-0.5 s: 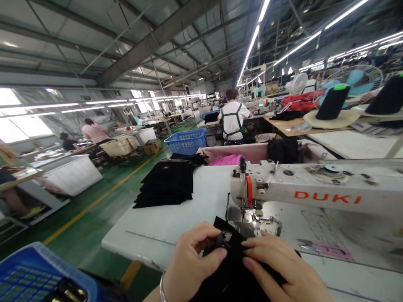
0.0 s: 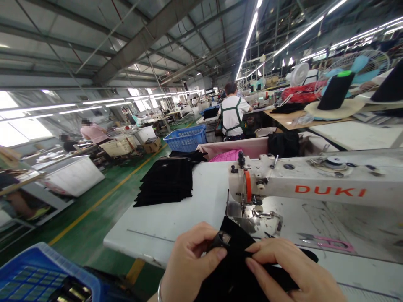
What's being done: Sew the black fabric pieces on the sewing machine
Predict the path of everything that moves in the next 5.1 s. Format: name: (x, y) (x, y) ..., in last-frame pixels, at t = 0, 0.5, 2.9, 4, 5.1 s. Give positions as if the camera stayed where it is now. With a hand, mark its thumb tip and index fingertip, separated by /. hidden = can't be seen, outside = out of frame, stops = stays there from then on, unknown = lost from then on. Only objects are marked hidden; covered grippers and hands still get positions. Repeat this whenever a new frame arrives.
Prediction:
black fabric piece with small label: (234, 267) (233, 265) (212, 225) (218, 236) (220, 264)
left hand: (225, 250)/(227, 249) (225, 251)/(226, 250) (236, 200)/(239, 198) (237, 208)/(238, 206) (226, 228)/(227, 227)
right hand: (256, 261)/(256, 264) (252, 265)/(254, 269) (247, 231)/(236, 224) (254, 240)/(237, 230) (238, 238)/(238, 243)

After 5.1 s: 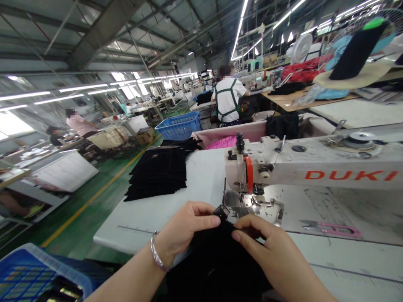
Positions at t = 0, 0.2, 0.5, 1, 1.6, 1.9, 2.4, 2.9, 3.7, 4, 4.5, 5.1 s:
black fabric piece with small label: (217, 264) (218, 264) (207, 257) (213, 223) (215, 220) (215, 222) (215, 223) (214, 220) stops
left hand: (223, 224)/(224, 221) (223, 222)/(223, 220) (223, 212)/(223, 213) (237, 193)/(240, 191) (237, 207)/(244, 201) (239, 209)/(245, 202) (238, 208)/(246, 202) (231, 250)/(249, 233) (219, 223)/(224, 215) (229, 237)/(240, 230) (246, 261)/(255, 253) (251, 265)/(258, 266)
right hand: (236, 232)/(236, 238) (236, 235)/(238, 240) (242, 242)/(224, 233) (251, 224)/(239, 219) (252, 228)/(239, 221) (254, 229)/(240, 222) (254, 230)/(240, 222) (276, 219)/(264, 213) (261, 262)/(254, 265) (262, 264)/(255, 269) (263, 265)/(256, 270) (269, 272)/(259, 269)

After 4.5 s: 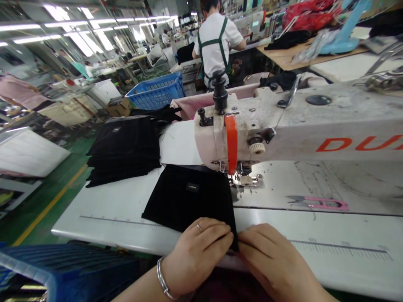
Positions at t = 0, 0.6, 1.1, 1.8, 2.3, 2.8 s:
black fabric piece with small label: (192, 203) (192, 202) (191, 187) (190, 163) (188, 158) hidden
left hand: (225, 245)/(235, 236) (229, 250)/(237, 250) (226, 229)/(233, 227) (219, 192)/(227, 190) (219, 174)/(224, 177) unknown
right hand: (243, 250)/(235, 253) (249, 256)/(238, 252) (244, 237)/(230, 231) (237, 202)/(230, 192) (238, 195)/(230, 186) (249, 192)/(245, 191)

